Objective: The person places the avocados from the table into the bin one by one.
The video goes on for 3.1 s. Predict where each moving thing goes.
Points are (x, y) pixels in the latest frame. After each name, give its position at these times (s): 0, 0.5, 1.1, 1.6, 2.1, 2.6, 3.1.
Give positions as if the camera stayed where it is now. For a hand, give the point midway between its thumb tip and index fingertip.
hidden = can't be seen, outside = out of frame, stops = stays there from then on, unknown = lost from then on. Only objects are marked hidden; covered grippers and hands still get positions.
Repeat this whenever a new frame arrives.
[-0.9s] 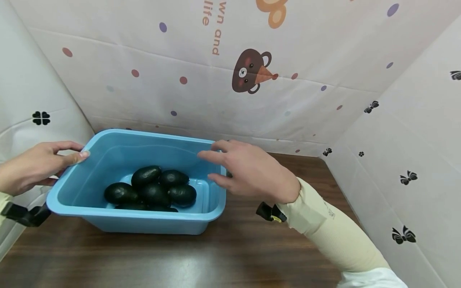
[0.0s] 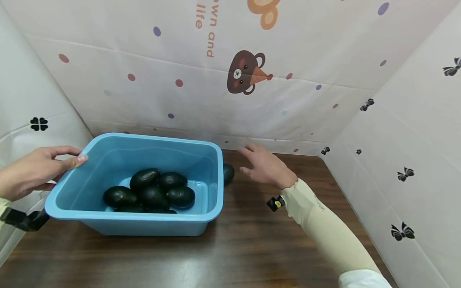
right hand: (240, 161) (228, 178) (222, 181) (216, 177) (217, 182) (223, 179) unknown

